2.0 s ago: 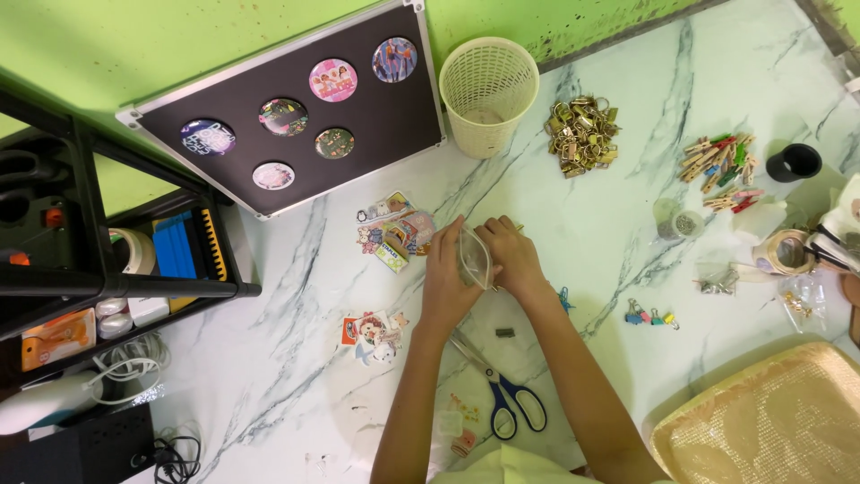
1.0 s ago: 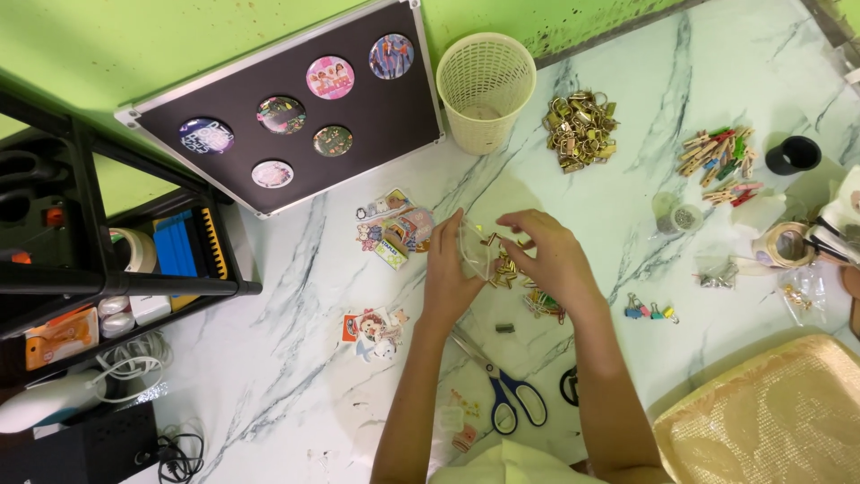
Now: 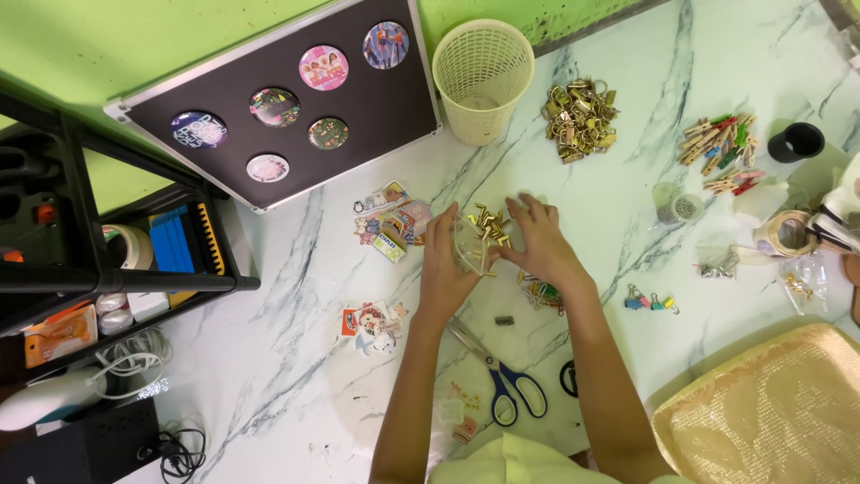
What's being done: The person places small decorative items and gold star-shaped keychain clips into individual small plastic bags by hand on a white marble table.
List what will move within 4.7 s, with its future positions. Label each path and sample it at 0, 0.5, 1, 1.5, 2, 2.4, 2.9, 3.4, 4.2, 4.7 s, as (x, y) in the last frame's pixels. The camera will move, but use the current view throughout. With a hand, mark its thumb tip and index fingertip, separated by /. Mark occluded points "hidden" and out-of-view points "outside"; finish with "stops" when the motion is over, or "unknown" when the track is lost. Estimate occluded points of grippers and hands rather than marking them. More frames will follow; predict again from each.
bunch of small gold metal pieces: (489, 229) (483, 228) (484, 229) (477, 239) (478, 237) (483, 242) (494, 238) (469, 230) (486, 238) (497, 245)
left hand: (499, 257)/(454, 203) (496, 258)/(454, 203) (496, 260)/(455, 203) (484, 260)/(453, 204) (491, 257)/(451, 204) (486, 259)/(450, 205) (494, 259)/(449, 204) (483, 262)/(437, 206) (483, 261)/(450, 205) (493, 258)/(447, 204)
right hand: (497, 257)/(506, 200) (493, 243)/(483, 226) (492, 228)/(489, 215) (479, 248)/(474, 227) (479, 242)/(477, 225) (479, 249)/(472, 236) (493, 217)/(488, 201) (478, 248)/(461, 227) (467, 243)/(463, 226) (513, 215)/(502, 192)

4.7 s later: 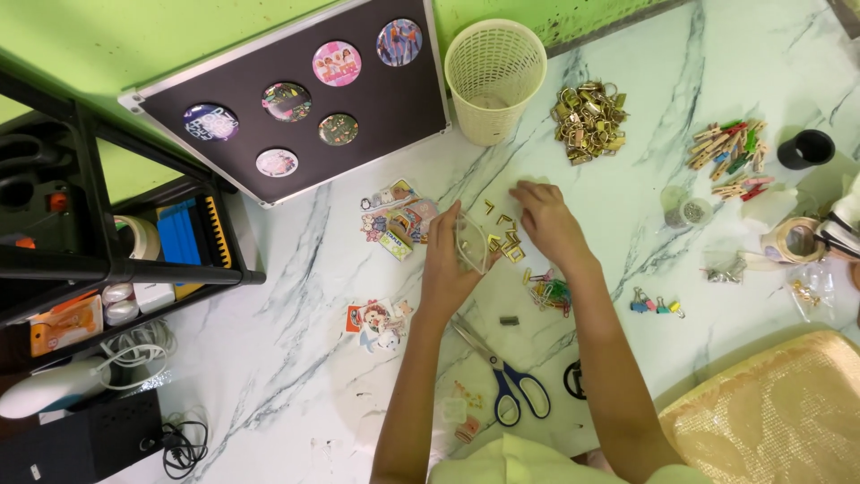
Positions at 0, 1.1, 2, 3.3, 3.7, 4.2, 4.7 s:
bunch of small gold metal pieces: (507, 243) hidden (488, 242) (501, 246) (473, 244) stops
right hand: (523, 213)/(512, 190) (484, 241)/(479, 224) (473, 245)/(466, 231) (508, 272)/(506, 219) (503, 245)/(493, 229) (504, 235)/(494, 216) (504, 226)/(497, 219)

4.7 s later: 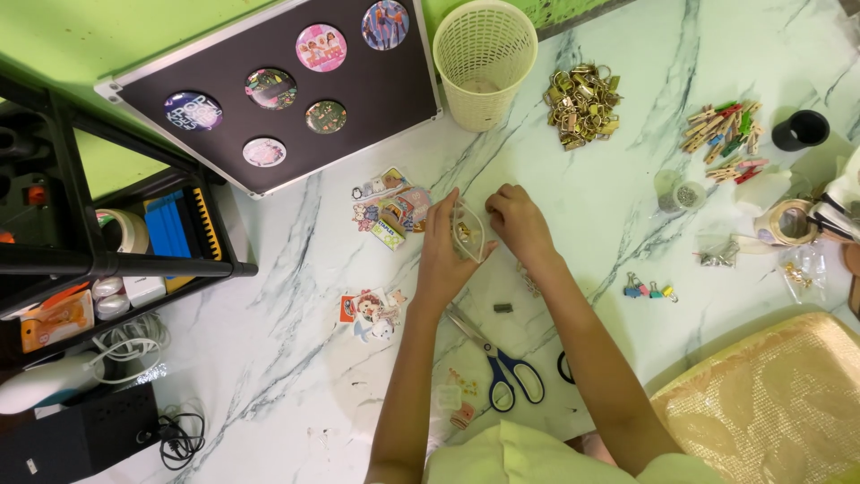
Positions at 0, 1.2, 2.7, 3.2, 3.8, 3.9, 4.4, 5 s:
small clear zip bag: (468, 233) (460, 232) (497, 261) (525, 282) (627, 339) (647, 349) (702, 339) (705, 275)
bunch of small gold metal pieces: (465, 234) (457, 229) (497, 273) (521, 290) (623, 349) (643, 358) (692, 350) (692, 284)
left hand: (497, 246)/(456, 189) (490, 243)/(446, 187) (488, 250)/(473, 216) (504, 266)/(503, 251) (625, 331)/(626, 319) (648, 342)/(650, 328) (699, 341)/(697, 331) (711, 249)/(717, 231)
right hand: (497, 214)/(490, 207) (478, 249)/(476, 218) (518, 257)/(525, 248) (564, 263)/(574, 253) (635, 330)/(645, 312) (657, 340)/(669, 316) (743, 337)/(738, 338) (762, 273)/(751, 267)

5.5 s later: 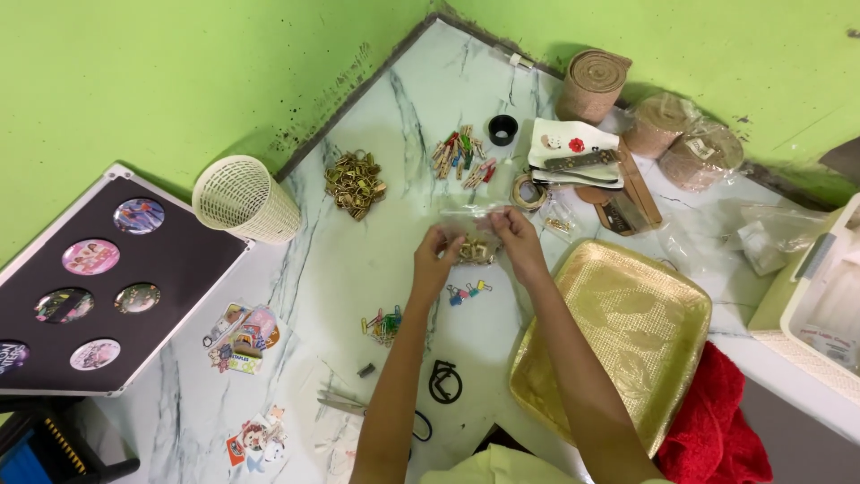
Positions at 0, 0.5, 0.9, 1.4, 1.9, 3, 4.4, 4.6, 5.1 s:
small clear zip bag: (473, 237) (478, 247) (503, 255) (511, 261) (518, 262) (522, 264) (512, 257) stops
bunch of small gold metal pieces: (474, 251) (480, 259) (503, 258) (511, 262) (518, 265) (522, 269) (513, 263) stops
clear plastic bag with white label: (696, 242) (696, 242) (696, 242) (696, 242) (696, 242) (696, 242) (708, 234) (679, 243) (525, 261)
left hand: (461, 240)/(457, 230) (460, 228)/(450, 223) (507, 273)/(496, 226) (510, 273)/(502, 247) (517, 259)/(508, 235) (516, 258)/(498, 243) (676, 252)/(686, 251) (629, 262)/(629, 262) (475, 285)/(455, 298)
right hand: (494, 215)/(486, 215) (486, 249)/(484, 225) (505, 273)/(506, 225) (518, 276)/(517, 249) (531, 257)/(526, 253) (519, 260)/(538, 230) (693, 281)/(707, 276) (713, 278)/(726, 269) (585, 262)/(575, 259)

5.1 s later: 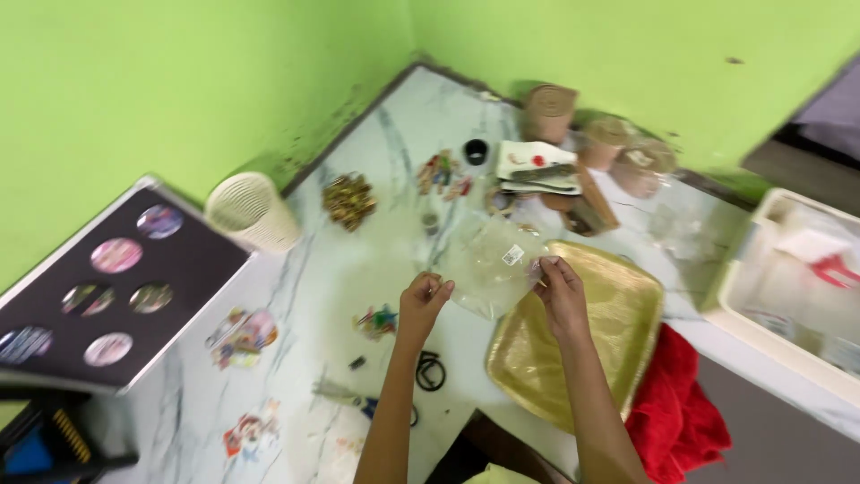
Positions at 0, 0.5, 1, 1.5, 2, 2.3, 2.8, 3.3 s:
clear plastic bag with white label: (494, 263) (366, 279) (327, 288) (290, 275) (311, 247) (317, 236) (306, 218) (302, 221)
left hand: (449, 286)/(431, 299) (333, 316)/(323, 313) (336, 284)/(331, 279) (325, 279)/(326, 281) (315, 265)/(311, 268) (311, 254)/(295, 210) (344, 238)/(277, 199) (336, 238)/(283, 200)
right hand: (548, 262)/(539, 260) (424, 284)/(417, 284) (358, 307)/(356, 300) (330, 295)/(329, 287) (359, 245)/(356, 253) (346, 234)/(351, 239) (331, 221)/(334, 230) (339, 227)/(314, 199)

